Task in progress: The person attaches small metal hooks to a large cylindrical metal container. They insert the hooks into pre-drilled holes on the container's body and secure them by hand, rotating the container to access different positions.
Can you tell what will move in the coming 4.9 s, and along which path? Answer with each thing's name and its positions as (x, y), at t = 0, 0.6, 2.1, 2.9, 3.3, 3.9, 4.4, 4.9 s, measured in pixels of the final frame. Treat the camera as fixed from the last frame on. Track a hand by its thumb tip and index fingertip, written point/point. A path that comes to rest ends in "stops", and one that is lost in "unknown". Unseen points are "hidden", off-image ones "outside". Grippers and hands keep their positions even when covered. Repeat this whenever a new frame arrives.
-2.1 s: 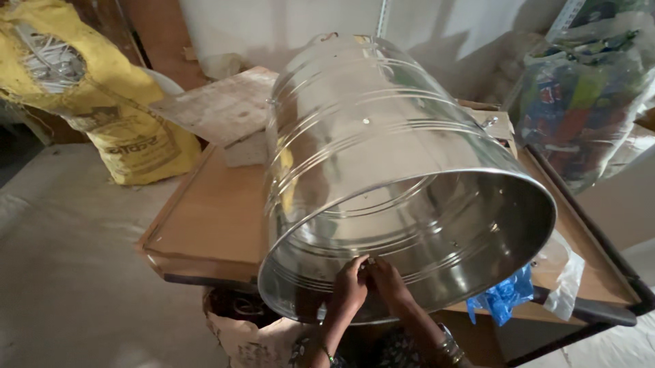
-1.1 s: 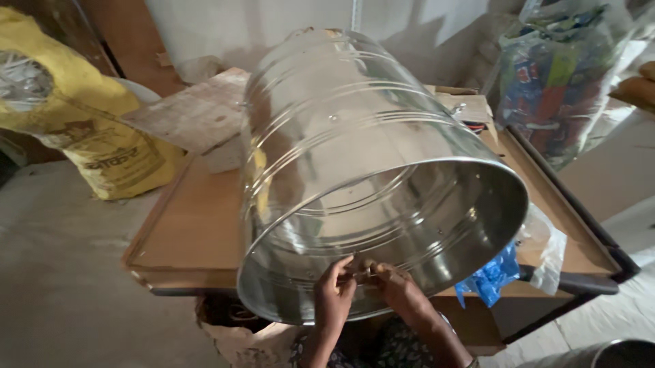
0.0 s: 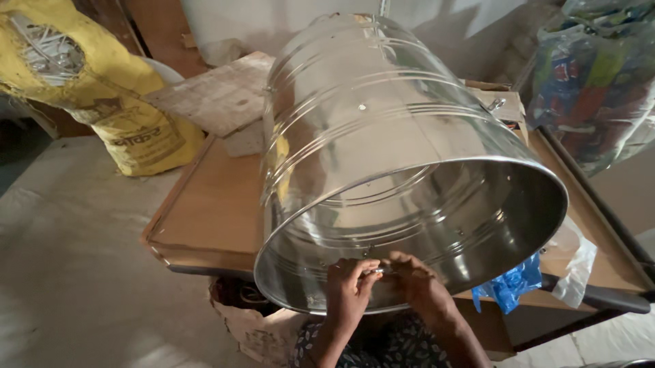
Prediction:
left hand: (381, 274)/(377, 263) (380, 272)/(375, 265) (382, 274)/(378, 267) (375, 271)/(372, 264) (369, 270)/(365, 263) (365, 269)/(363, 263) (364, 271)/(361, 262) (360, 273)/(356, 265)
right hand: (402, 267)/(391, 268) (403, 264)/(393, 265) (397, 272)/(388, 266) (409, 278)/(403, 283) (509, 286)/(500, 291) (477, 282)/(475, 279) (491, 249)/(490, 248) (511, 252)/(509, 251)

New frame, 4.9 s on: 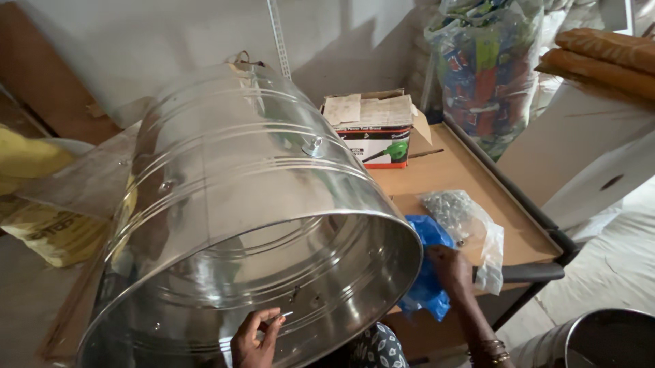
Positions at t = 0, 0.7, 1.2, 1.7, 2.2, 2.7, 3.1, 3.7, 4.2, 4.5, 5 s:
metal eye bolt hook: (283, 315) (299, 314) (331, 330) (321, 354) outside outside outside (57, 236) (160, 193) (165, 192) (172, 189)
flat metal washer: hidden (433, 249) (408, 307) (345, 355) outside outside outside (63, 239) (163, 200) (167, 199) (175, 197)
left hand: (280, 321)/(276, 313) (297, 317)/(294, 308) (326, 337)/(321, 327) (316, 361)/(309, 348) outside/(287, 364) outside outside (55, 246)/(53, 227) (142, 178)/(152, 176) (152, 176)/(159, 171) (170, 178)/(165, 175)
right hand: (430, 252)/(430, 250) (442, 250)/(440, 255) (427, 313)/(422, 312) (357, 353)/(356, 364) outside outside outside (303, 365)/(300, 367) (321, 339)/(320, 338) (300, 326)/(290, 310) (245, 242)/(245, 248)

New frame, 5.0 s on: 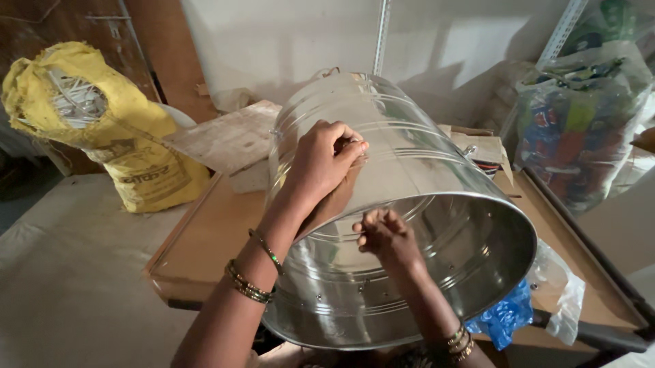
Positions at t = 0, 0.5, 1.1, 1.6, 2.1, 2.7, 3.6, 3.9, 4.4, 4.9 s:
right hand: (372, 218)/(370, 223) (364, 211)/(363, 206) (376, 182)/(366, 176) (376, 190)/(367, 188) (379, 195)/(366, 185) (386, 189)/(368, 180) (365, 188)/(358, 182) (352, 194)/(350, 184) (355, 190)/(356, 183) (350, 191)/(348, 189)

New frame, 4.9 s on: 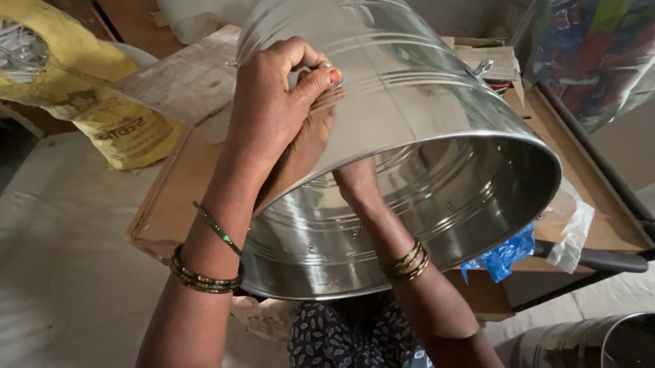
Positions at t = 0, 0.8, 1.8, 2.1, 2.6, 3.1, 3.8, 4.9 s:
metal eye bolt hook: (326, 72) (315, 72) (314, 76) (311, 75) (321, 75) (325, 78) (293, 79) (293, 79)
left hand: (337, 71)/(322, 69) (341, 71)/(325, 70) (342, 72)/(325, 70) (341, 71)/(325, 70) (346, 64)/(325, 70) (345, 71)/(328, 70) (352, 52)/(327, 38) (342, 258)/(331, 241)
right hand: (330, 135)/(329, 132) (368, 114)/(347, 99) (362, 108)/(346, 99) (366, 98)/(342, 89) (366, 95)/(333, 91) (342, 120)/(341, 109) (362, 141)/(352, 135) (356, 230)/(349, 225)

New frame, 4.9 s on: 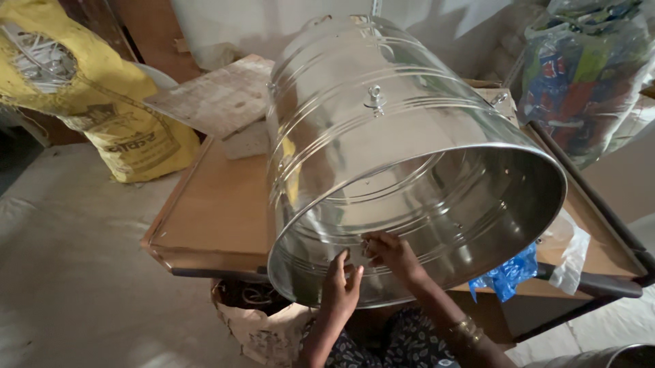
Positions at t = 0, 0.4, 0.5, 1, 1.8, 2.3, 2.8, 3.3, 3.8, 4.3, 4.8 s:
metal eye bolt hook: (365, 248) (371, 249) (375, 245) (380, 245) (382, 245) (387, 248) stops
left hand: (360, 266)/(349, 250) (369, 249)/(367, 243) (372, 251)/(371, 243) (381, 246)/(380, 238) (382, 248)/(381, 240) stops
right hand: (372, 242)/(365, 237) (388, 250)/(378, 243) (392, 248)/(381, 242) (402, 236)/(391, 240) (407, 240)/(398, 244) (403, 241)/(395, 246) (406, 249)/(393, 240) (399, 243)/(389, 244) (406, 240)/(393, 245) (399, 248)/(391, 250) (404, 246)/(392, 248)

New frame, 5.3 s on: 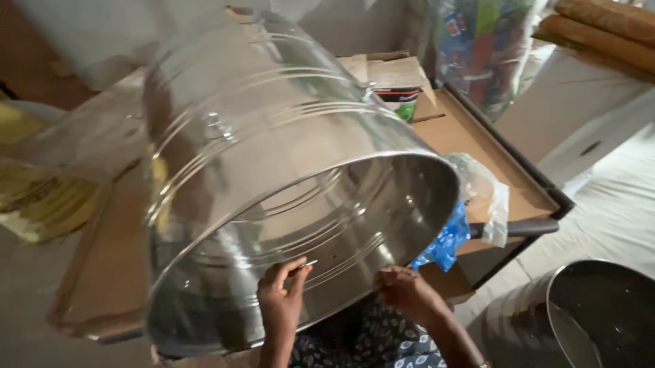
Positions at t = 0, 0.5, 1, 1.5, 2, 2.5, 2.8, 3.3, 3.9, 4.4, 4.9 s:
large steel drum: (292, 184) (292, 184) (292, 184) (292, 184) (292, 184) (292, 184) (292, 184) (292, 184) (292, 184) (324, 169) (344, 169)
metal eye bolt hook: (307, 264) (322, 255) (318, 255) (344, 265) (350, 302) (322, 317) (298, 325) (263, 333) (127, 353) (134, 320) (117, 253)
flat metal washer: hidden hidden hidden (457, 267) (386, 274) (352, 292) (337, 295) (271, 332) (126, 356) (133, 322) (113, 257)
left hand: (305, 267)/(301, 259) (319, 259)/(315, 250) (315, 259)/(312, 251) (341, 269)/(338, 260) (351, 306)/(343, 297) (326, 326)/(313, 318) (302, 330)/(289, 321) (261, 347)/(249, 335) outside/(130, 363) (126, 343)/(131, 322) (102, 276)/(110, 258)
right hand: (390, 271)/(383, 275) (436, 211)/(436, 208) (428, 212)/(431, 198) (472, 271)/(448, 260) (394, 278)/(393, 283) (360, 300)/(358, 296) (344, 305)/(343, 299) (272, 358)/(265, 346) (424, 194)/(433, 190) (455, 174)/(465, 172) (440, 243)/(440, 236)

